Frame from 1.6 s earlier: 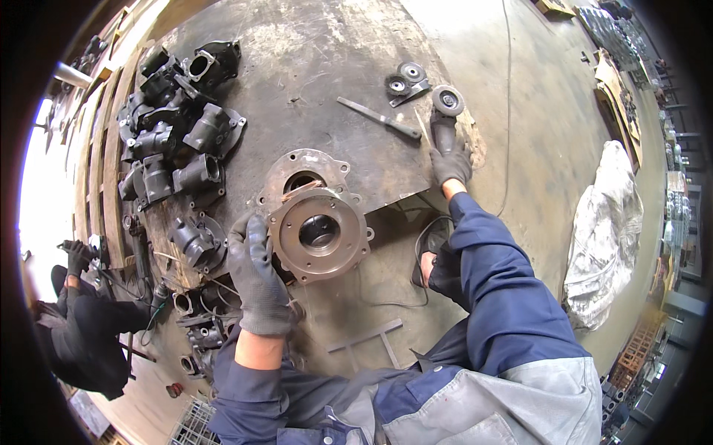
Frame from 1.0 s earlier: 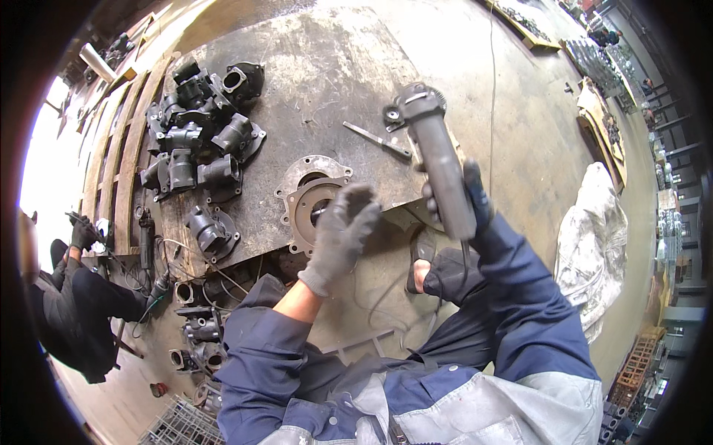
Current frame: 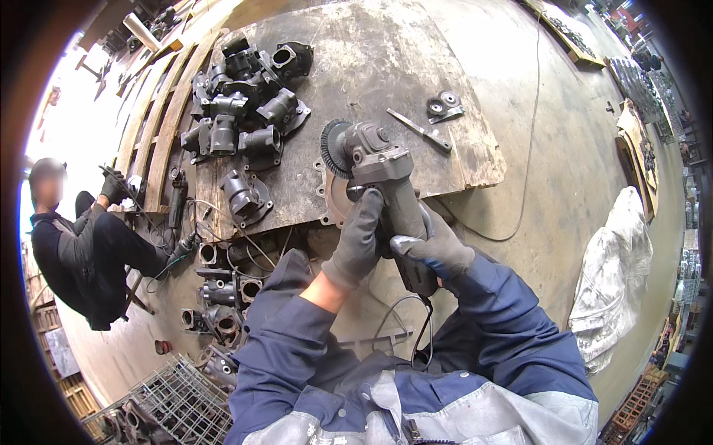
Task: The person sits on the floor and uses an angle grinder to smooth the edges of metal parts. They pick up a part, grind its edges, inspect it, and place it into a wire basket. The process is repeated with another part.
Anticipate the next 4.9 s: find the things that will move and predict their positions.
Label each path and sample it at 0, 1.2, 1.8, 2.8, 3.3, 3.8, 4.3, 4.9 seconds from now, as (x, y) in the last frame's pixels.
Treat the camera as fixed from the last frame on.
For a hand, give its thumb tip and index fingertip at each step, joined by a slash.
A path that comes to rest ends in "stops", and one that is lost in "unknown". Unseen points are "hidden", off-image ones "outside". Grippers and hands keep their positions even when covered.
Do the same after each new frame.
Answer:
angle grinder: (396, 198) (414, 194) (414, 210) (377, 247) (373, 200) (425, 192) (441, 244) (388, 258)
left hand: (370, 192)/(400, 182) (388, 189)/(416, 179) (371, 185)/(370, 205) (203, 172)/(224, 165) (208, 169)/(230, 160) (217, 164)/(238, 157) (228, 161)/(248, 153) (227, 162)/(247, 155)
right hand: (393, 244)/(388, 205) (407, 244)/(424, 198) (404, 216)/(407, 191) (374, 274)/(372, 225) (367, 219)/(367, 182) (414, 192)/(417, 182) (442, 242)/(434, 230) (391, 285)/(388, 237)

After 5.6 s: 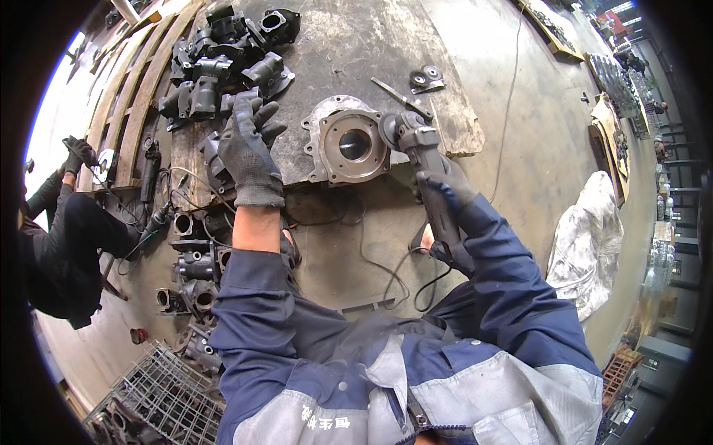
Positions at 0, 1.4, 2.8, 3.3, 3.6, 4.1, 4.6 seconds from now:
angle grinder: (430, 178) (485, 145) (476, 158) (444, 173) (431, 169) (428, 169) (436, 182)
left hand: (238, 100)/(255, 99) (355, 181)/(351, 159) (351, 113)/(334, 123) (342, 117)/(333, 126) (342, 112)/(336, 132) stops
right hand: (419, 176)/(419, 163) (496, 136)/(474, 127) (473, 151)/(463, 147) (435, 170)/(427, 161) (421, 160)/(411, 159) (416, 165)/(407, 161) (431, 190)/(421, 177)

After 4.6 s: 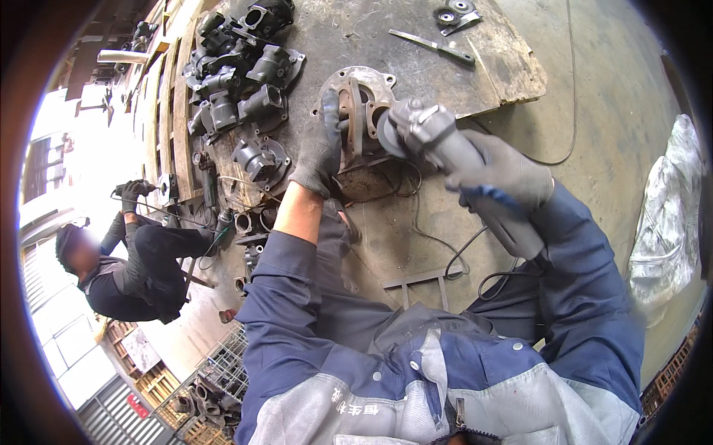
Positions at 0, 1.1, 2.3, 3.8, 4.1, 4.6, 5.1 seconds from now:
angle grinder: (460, 167) (450, 190) (483, 185) (429, 181) (423, 177) (430, 177) (470, 168)
cast metal housing with round flange: (361, 120) (371, 120) (373, 120) (355, 132) (353, 133) (353, 133) (366, 140)
left hand: (332, 96)/(349, 114) (355, 102)/(352, 114) (363, 118)/(361, 120) (319, 91)/(358, 109) (319, 90)/(360, 111) (317, 91)/(358, 110) (360, 145)/(365, 133)
right hand: (446, 184)/(444, 159) (444, 213)/(442, 171) (489, 181)/(471, 166) (417, 204)/(421, 160) (411, 202)/(417, 156) (418, 202)/(420, 161) (452, 170)/(455, 154)

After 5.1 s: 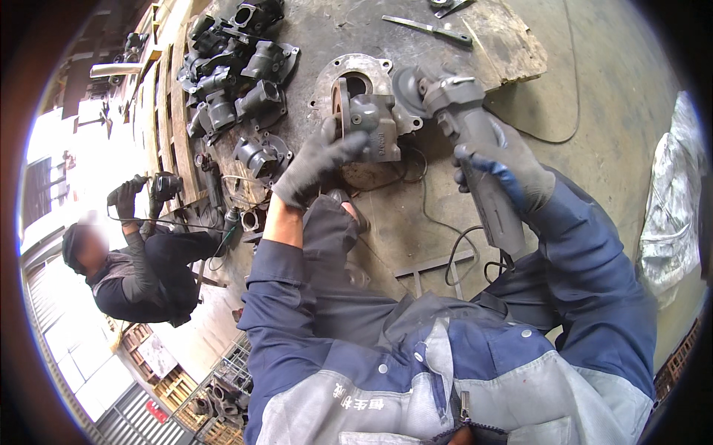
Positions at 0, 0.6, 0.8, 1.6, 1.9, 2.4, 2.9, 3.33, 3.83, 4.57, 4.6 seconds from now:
angle grinder: (475, 147) (495, 124) (494, 130) (451, 143) (455, 155) (447, 137) (459, 181) (456, 128) (479, 170) (484, 167) (482, 165)
left hand: (359, 131)/(365, 120) (348, 98)/(352, 112) (338, 83)/(359, 92) (326, 79)/(355, 88) (324, 79)/(352, 84) (327, 78)/(355, 91) (324, 80)/(348, 86) (326, 81)/(350, 88) (333, 82)/(355, 93) stops
right hand: (456, 151)/(459, 134) (481, 118)/(477, 106) (479, 128)/(478, 116) (429, 153)/(429, 131) (442, 173)/(436, 139) (431, 155)/(429, 121) (456, 212)/(445, 162) (434, 132)/(430, 118) (479, 163)/(461, 158) (471, 178)/(467, 155) (472, 171)/(468, 155)

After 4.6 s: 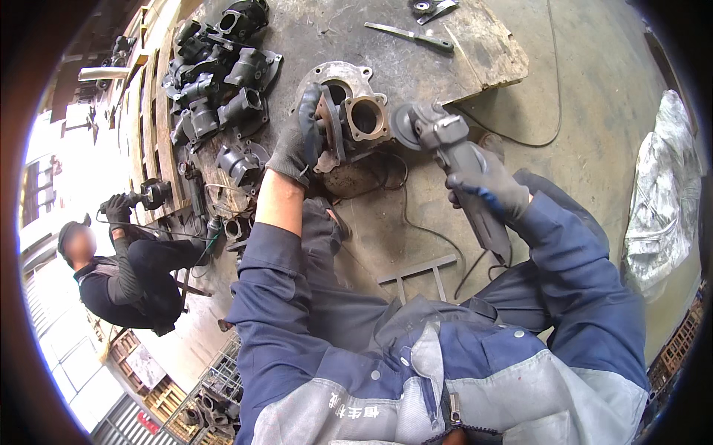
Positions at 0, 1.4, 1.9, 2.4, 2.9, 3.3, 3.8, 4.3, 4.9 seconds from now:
angle grinder: (461, 170) (482, 120) (448, 158) (421, 167) (410, 161) (412, 156) (425, 160) (413, 168) (416, 177)
cast metal housing with round flange: (351, 121) (346, 120) (347, 126) (336, 128) stops
left hand: (310, 88)/(336, 101) (332, 95)/(334, 115) (302, 85)/(340, 101) (301, 94)/(336, 104) (303, 93)/(335, 100) (303, 90)/(337, 97) (301, 93)/(334, 99) stops
right hand: (450, 177)/(447, 161) (492, 110)/(464, 102) (432, 169)/(430, 145) (404, 179)/(405, 156) (402, 186)/(403, 145) (403, 182)/(402, 139) (411, 182)/(410, 149) (403, 194)/(401, 153) (416, 204)/(418, 146)

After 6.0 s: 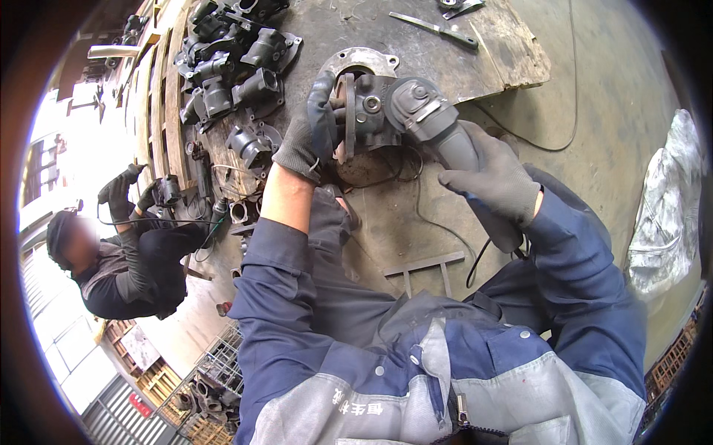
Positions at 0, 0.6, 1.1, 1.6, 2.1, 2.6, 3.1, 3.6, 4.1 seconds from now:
angle grinder: (455, 156) (453, 173) (436, 158) (452, 155) (438, 146) (450, 147) (441, 153) (472, 142) (462, 135)
left hand: (328, 75)/(356, 81) (325, 75)/(362, 95) (326, 74)/(362, 91) (325, 74)/(363, 93) (326, 72)/(364, 88) (326, 77)/(358, 89) (327, 74)/(367, 95) (325, 77)/(363, 92) (252, 78)/(281, 82)
right hand: (443, 175)/(453, 128) (441, 194)/(439, 154) (427, 182)/(428, 136) (444, 182)/(443, 132) (433, 171)/(433, 119) (439, 171)/(440, 127) (437, 182)/(443, 126) (454, 159)/(459, 116) (448, 157)/(445, 124)

